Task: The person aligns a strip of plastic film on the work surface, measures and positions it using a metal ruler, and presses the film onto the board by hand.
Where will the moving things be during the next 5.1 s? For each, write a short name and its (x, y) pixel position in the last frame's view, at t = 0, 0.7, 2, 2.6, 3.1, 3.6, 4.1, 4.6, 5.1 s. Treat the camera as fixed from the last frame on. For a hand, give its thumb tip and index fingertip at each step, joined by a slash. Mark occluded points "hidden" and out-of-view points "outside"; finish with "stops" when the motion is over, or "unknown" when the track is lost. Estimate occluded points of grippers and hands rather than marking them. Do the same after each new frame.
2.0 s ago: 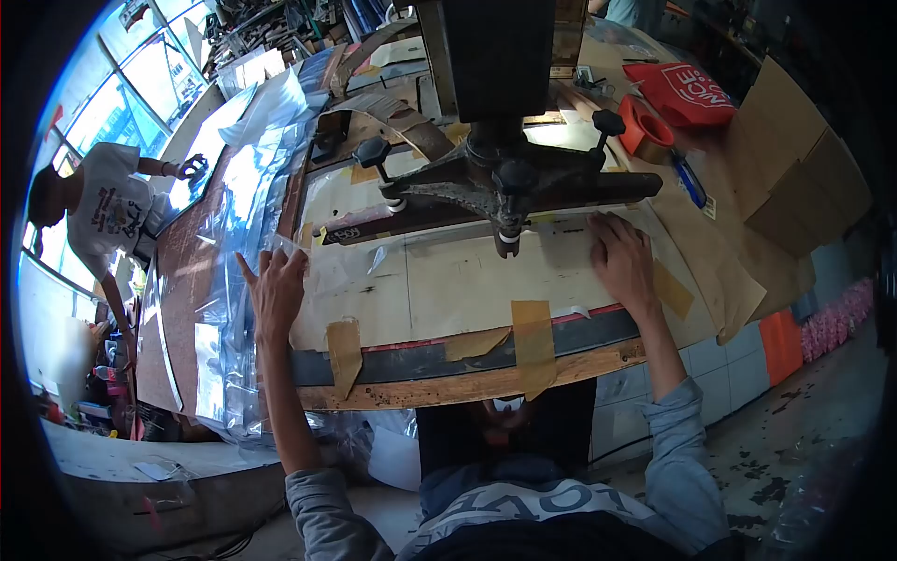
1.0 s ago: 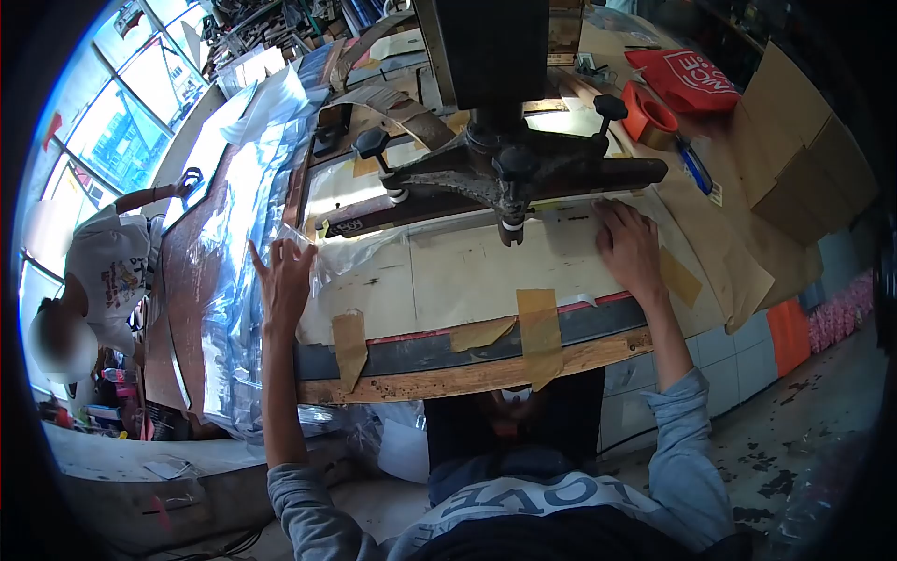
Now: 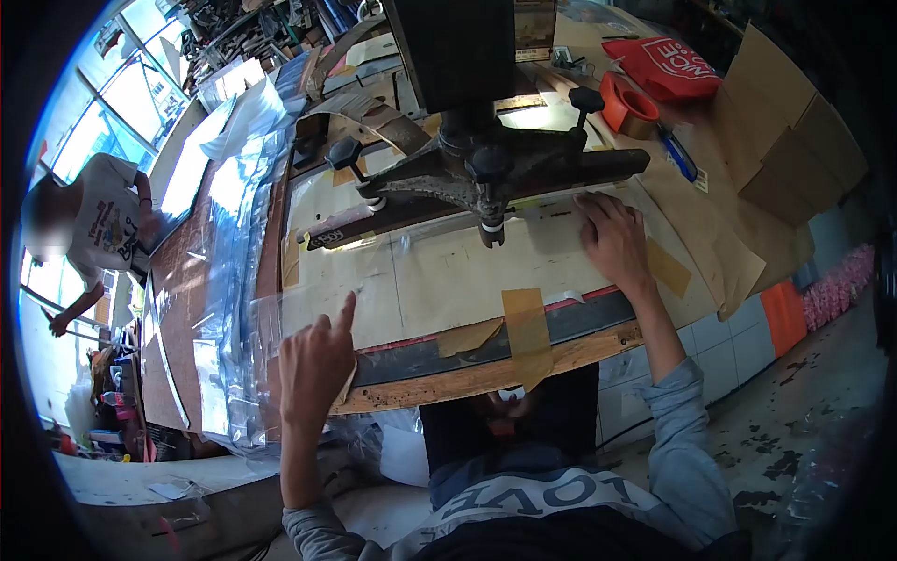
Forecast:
clear plastic film strip: (435, 259) (427, 253) (443, 285) (457, 320) (505, 383) (516, 387) (510, 392) (557, 351) (558, 368)
left hand: (333, 335)/(346, 296) (289, 308)/(312, 275) (361, 326)/(341, 297) (382, 377)/(384, 370) (478, 469)/(486, 417) (445, 449)/(458, 427) (434, 452)/(436, 437) (421, 443)/(406, 420) (408, 468)/(393, 437)
right hand: (590, 223)/(583, 199) (587, 225)/(582, 202) (566, 248)/(566, 219) (534, 316)/(536, 267) (580, 340)/(573, 302) (594, 369)/(621, 297) (579, 375)/(597, 312) (742, 206)/(740, 196) (769, 218)/(768, 210)

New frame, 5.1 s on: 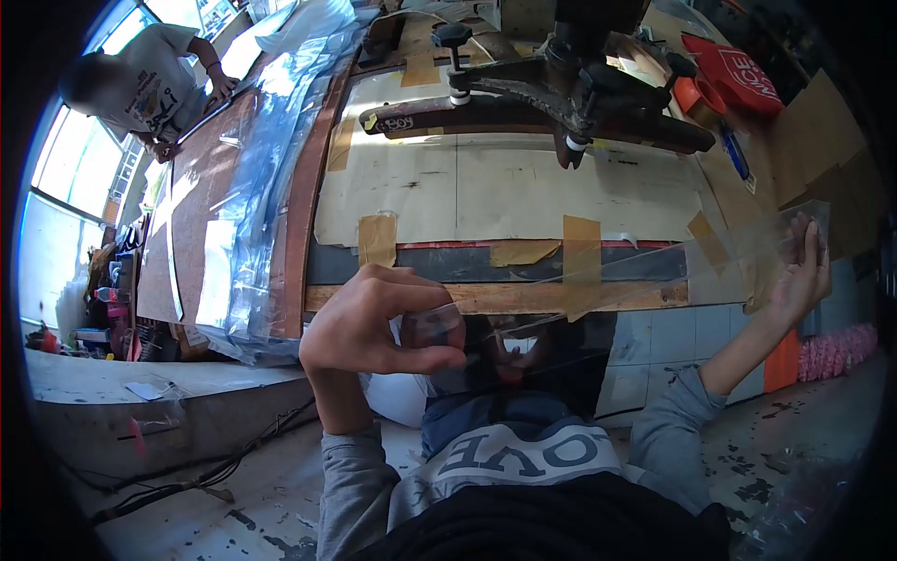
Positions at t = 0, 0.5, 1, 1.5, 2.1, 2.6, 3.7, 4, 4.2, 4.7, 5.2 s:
clear plastic film strip: (624, 292) (616, 293) (610, 287) (581, 252) (530, 224) (558, 222) (589, 211) (592, 217) (591, 216) (594, 220) (581, 232)
left hand: (456, 369)/(444, 330) (449, 363)/(454, 322) (440, 348)/(448, 322) (368, 299)/(364, 268) (307, 257)/(298, 209) (517, 268)/(523, 168) (619, 273)/(598, 190) (599, 259)/(596, 172) (604, 255)/(588, 186) (605, 274)/(599, 201) (577, 246)/(547, 231)
right hand: (811, 226)/(810, 220) (809, 245)/(808, 236) (801, 240)/(799, 234) (791, 244)/(785, 246) (777, 236)/(763, 232) (760, 221)/(739, 225) (653, 238)/(647, 214) (657, 240)/(651, 218) (655, 236)/(650, 216) (657, 223)/(655, 206) (699, 205)/(701, 197)

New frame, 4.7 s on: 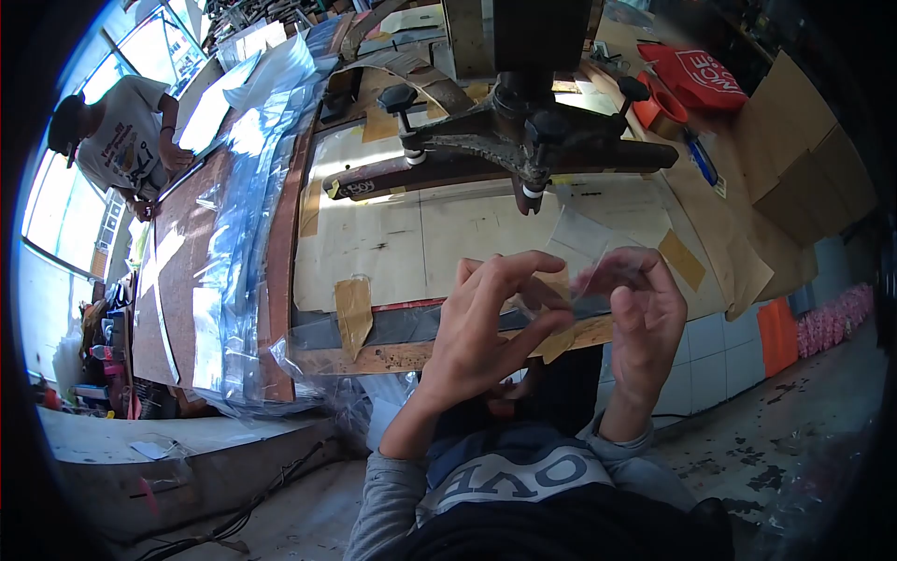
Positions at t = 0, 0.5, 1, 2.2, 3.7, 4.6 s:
clear plastic film strip: (549, 278) (542, 283) (548, 298) (443, 322) (494, 266) (494, 266)
long metal ruler: (157, 304) (157, 304) (157, 304) (157, 304) (133, 420) (515, 444)
left hand: (566, 327)/(551, 261) (539, 300)/(509, 287) (479, 287)/(444, 289) (197, 385)/(194, 377) (267, 455)/(267, 462) (329, 451)/(325, 462)
right hand: (610, 277)/(607, 259) (659, 241)/(661, 232) (735, 261)/(734, 260) (777, 225)/(780, 225) (614, 285)/(611, 273) (416, 482)/(404, 452)

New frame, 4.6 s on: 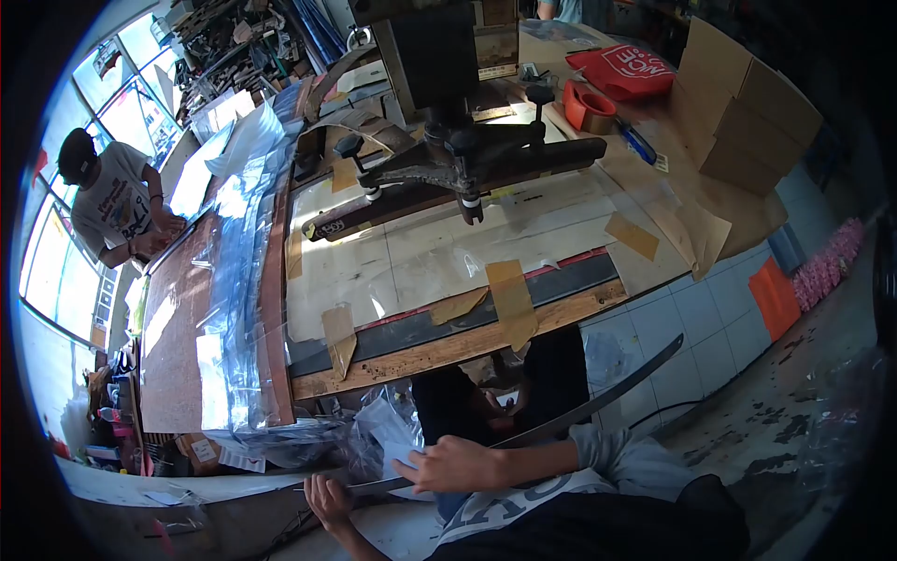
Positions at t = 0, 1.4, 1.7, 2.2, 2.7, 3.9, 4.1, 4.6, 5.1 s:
clear plastic film strip: (451, 273) (508, 251) (501, 249) (504, 248) (502, 252) stops
long metal ruler: (512, 443) (603, 290) (585, 286) (584, 283) (585, 279) (584, 288) stops
left hand: (335, 475)/(332, 486) (546, 283)/(533, 238) (533, 284)/(533, 243) (531, 274)/(534, 235) (529, 277)/(535, 242) (533, 286)/(533, 247) (533, 285)/(533, 248) (527, 286)/(534, 247) (526, 291)/(548, 248)
right hand: (415, 486)/(400, 459) (622, 368)/(622, 346) (619, 364)/(616, 339) (617, 360)/(615, 338) (620, 355)/(617, 332) (625, 363)/(620, 343) stops

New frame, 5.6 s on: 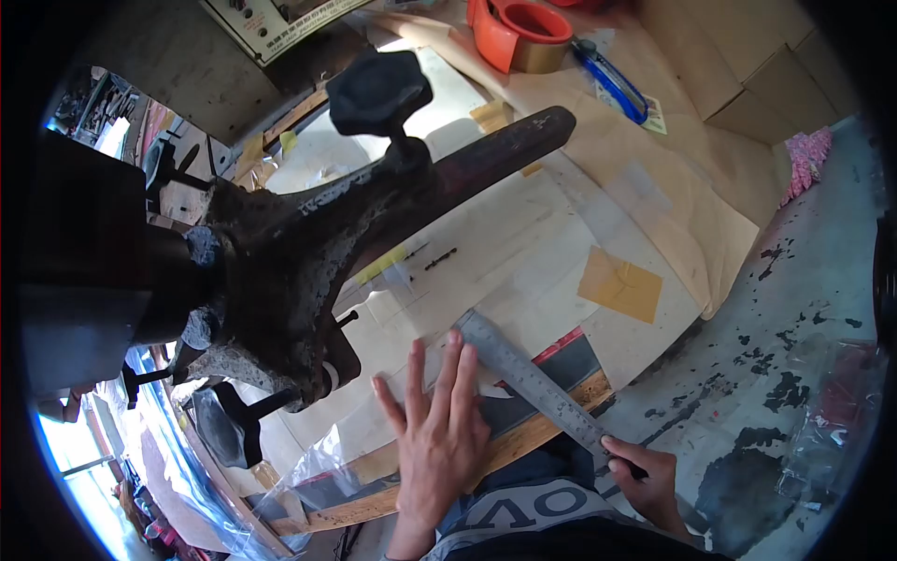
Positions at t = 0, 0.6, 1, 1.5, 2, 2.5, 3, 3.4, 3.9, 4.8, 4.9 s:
clear plastic film strip: (418, 365) (418, 382) stops
long metal ruler: (558, 404) (603, 389) (597, 388) (592, 386) (590, 385) (591, 385) (595, 382) stops
left hand: (470, 414)/(476, 350) (379, 475)/(370, 428) (379, 477)/(371, 428) (379, 476)/(370, 429) (377, 468)/(367, 428) (376, 467)/(366, 428) (379, 475)/(369, 431) stops
right hand: (605, 465)/(602, 440) (630, 455)/(633, 431) (627, 454)/(629, 430) (627, 451)/(629, 427) (624, 452)/(627, 426) (626, 448)/(629, 424) stops

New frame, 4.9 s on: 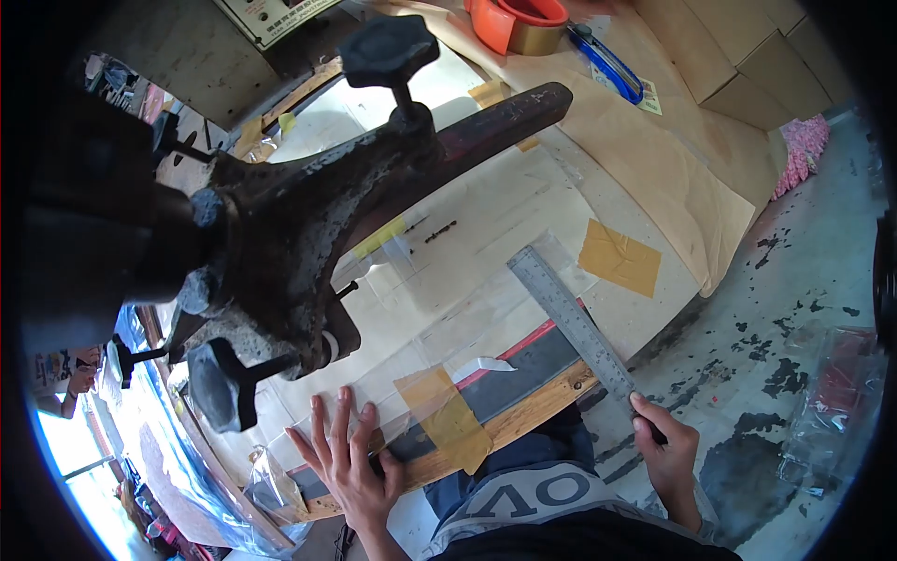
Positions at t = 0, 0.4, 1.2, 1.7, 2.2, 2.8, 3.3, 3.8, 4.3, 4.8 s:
clear plastic film strip: (412, 359) (405, 362) (394, 371) (387, 377) (389, 376) (389, 375) (392, 375) (399, 368) stops
long metal ruler: (600, 356) (625, 354) (555, 393) (546, 387) (544, 384) (542, 385) (540, 386) (562, 369) (578, 350) (570, 353)
right hand: (634, 423)/(637, 397) (653, 425)/(654, 399) (594, 457)/(589, 436) (588, 450)/(585, 430) (587, 450)/(585, 428) (587, 449)/(585, 426) (586, 450)/(585, 426) (611, 436)/(610, 412) (625, 414)/(623, 389) (616, 422)/(616, 397)

